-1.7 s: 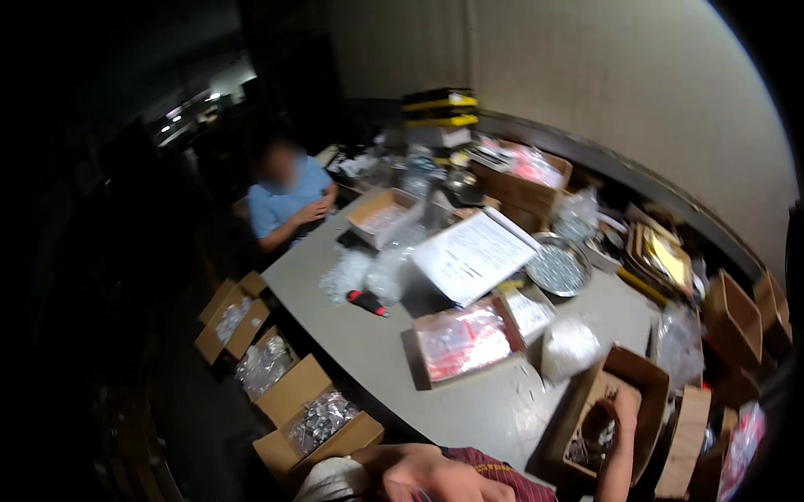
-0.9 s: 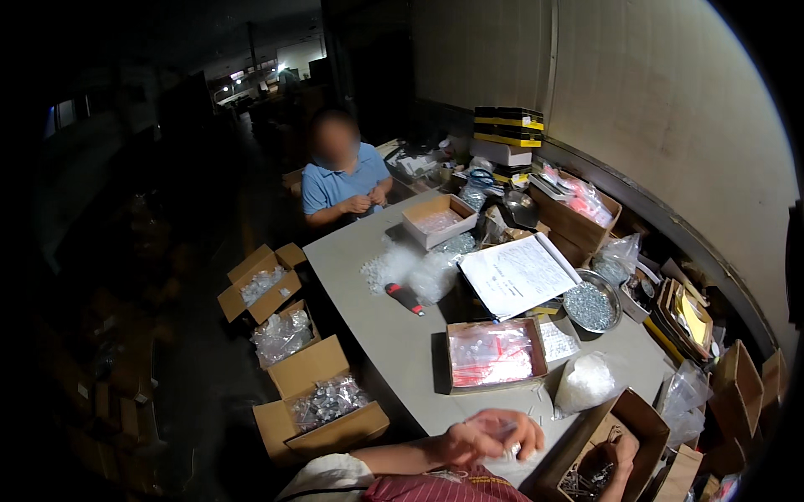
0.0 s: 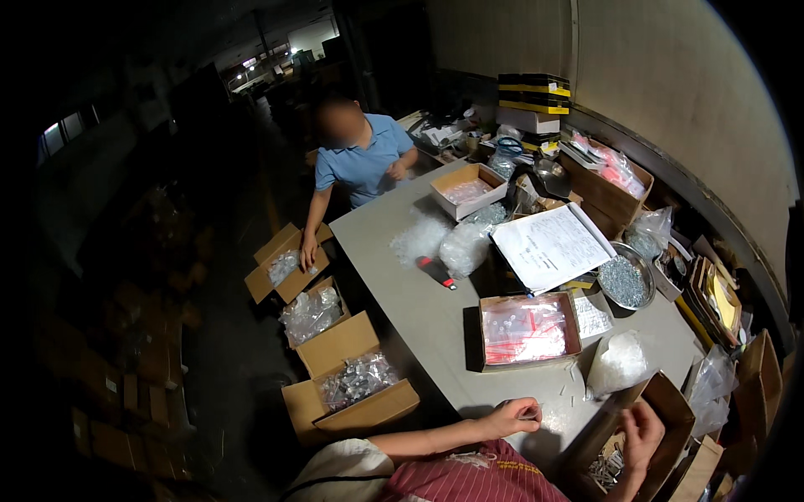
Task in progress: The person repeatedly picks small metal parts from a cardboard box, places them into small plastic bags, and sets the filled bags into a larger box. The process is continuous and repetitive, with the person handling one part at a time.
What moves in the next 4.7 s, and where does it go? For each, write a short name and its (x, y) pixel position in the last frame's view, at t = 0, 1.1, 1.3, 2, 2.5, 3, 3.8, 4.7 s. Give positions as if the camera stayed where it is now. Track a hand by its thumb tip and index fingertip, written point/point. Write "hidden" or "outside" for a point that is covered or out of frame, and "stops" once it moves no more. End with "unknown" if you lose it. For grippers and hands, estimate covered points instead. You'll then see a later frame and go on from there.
small clear zip bag: (531, 417) (546, 426) (538, 418) (527, 419) (525, 411) (476, 404) hidden hidden
left hand: (537, 426)/(535, 421) (536, 437)/(537, 425) (537, 424)/(547, 410) (529, 409)/(528, 406) (518, 395)/(517, 394) (486, 364)/(489, 373) (315, 362)/(320, 362) (381, 400)/(367, 377)
right hand: (626, 412)/(625, 417) (538, 437)/(534, 425) (548, 422)/(551, 415) (536, 417)/(542, 412) (538, 422)/(544, 421) (524, 384)/(525, 383) (544, 328)/(551, 325) (535, 325)/(557, 317)

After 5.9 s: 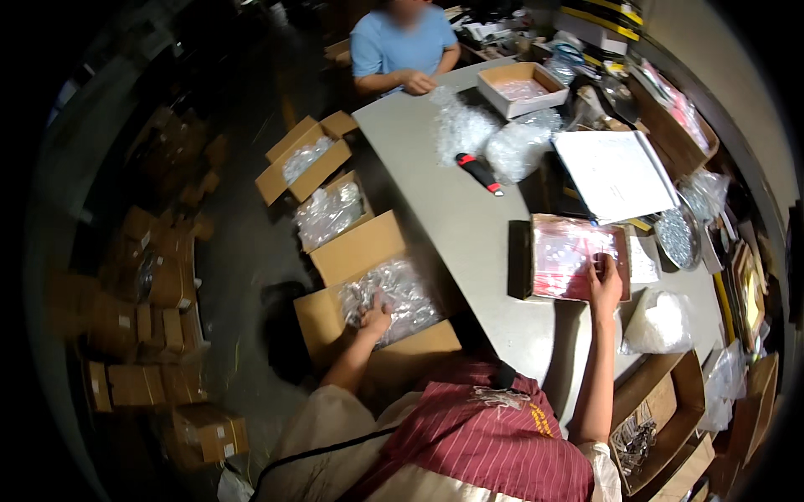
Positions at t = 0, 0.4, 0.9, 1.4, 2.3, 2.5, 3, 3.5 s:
small clear zip bag: (598, 265) (604, 278) (566, 324) (549, 338) (545, 348) (551, 352) stops
small white plastic plug: hidden hidden hidden hidden (689, 345) (689, 345) (689, 345) (635, 323)
left hand: (387, 310)/(374, 296) (451, 296)/(449, 284) (552, 324)/(565, 312) (551, 333)/(555, 325) (543, 349)/(548, 342) (550, 350)/(554, 342) (560, 356)/(563, 344) (558, 358)/(558, 348)
right hand: (588, 261)/(599, 256) (603, 282)/(608, 268) (570, 337)/(585, 314) (550, 356)/(560, 332) (584, 358)/(590, 347) (600, 346)/(606, 346) (581, 351)/(589, 348) (576, 318)/(586, 316)

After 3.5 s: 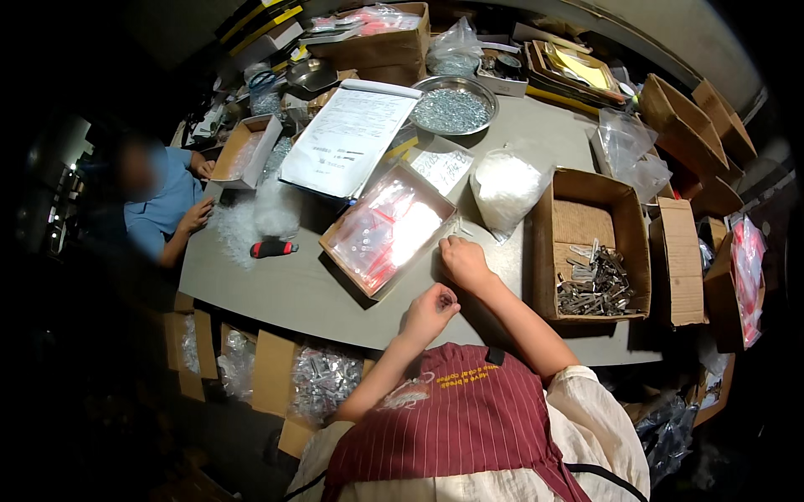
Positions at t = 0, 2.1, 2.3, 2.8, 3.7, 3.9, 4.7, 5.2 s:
small clear zip bag: (446, 302) (450, 318) (446, 315) (444, 316) (438, 311) (439, 313) (470, 286) (470, 270)
slim metal part: hidden hidden hidden hidden (569, 223) (574, 216) (478, 291) (477, 263)
left hand: (458, 305)/(450, 297) (462, 320)/(459, 316) (462, 319)/(458, 314) (459, 321)/(454, 318) (453, 315)/(449, 311) (454, 315)/(451, 309) (477, 281)/(475, 270) (464, 292)/(471, 274)
right hand: (445, 259)/(450, 250) (750, 361)/(741, 357) (621, 251)/(619, 246) (590, 279)/(590, 273) (582, 220)/(583, 210) (588, 212)/(591, 204) (480, 273)/(479, 259) (484, 242)/(483, 239)

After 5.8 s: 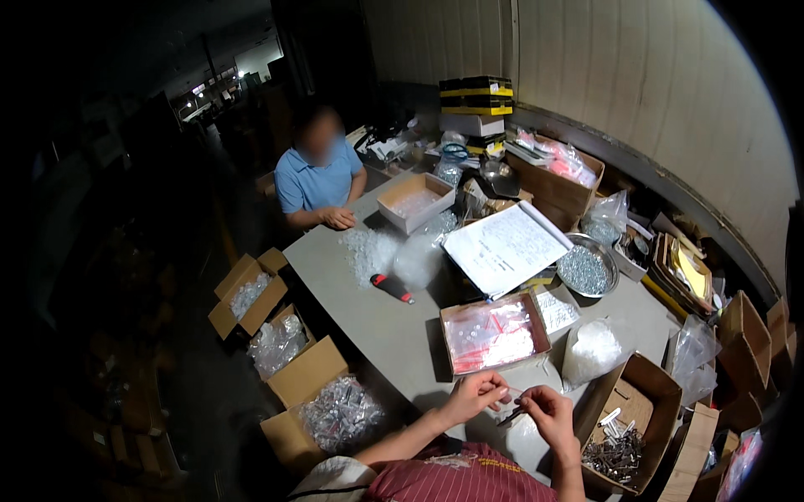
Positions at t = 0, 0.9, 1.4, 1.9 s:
small clear zip bag: (509, 407) (502, 416) (490, 412) (495, 393)
slim metal part: (510, 417) hidden hidden (501, 397)
left hand: (504, 390)/(506, 390) (504, 403)/(501, 400) (485, 398)/(484, 397) (475, 382)/(483, 385)
right hand: (524, 401)/(523, 401) (508, 409)/(513, 408) (501, 423)/(506, 417) (516, 391)/(512, 396)

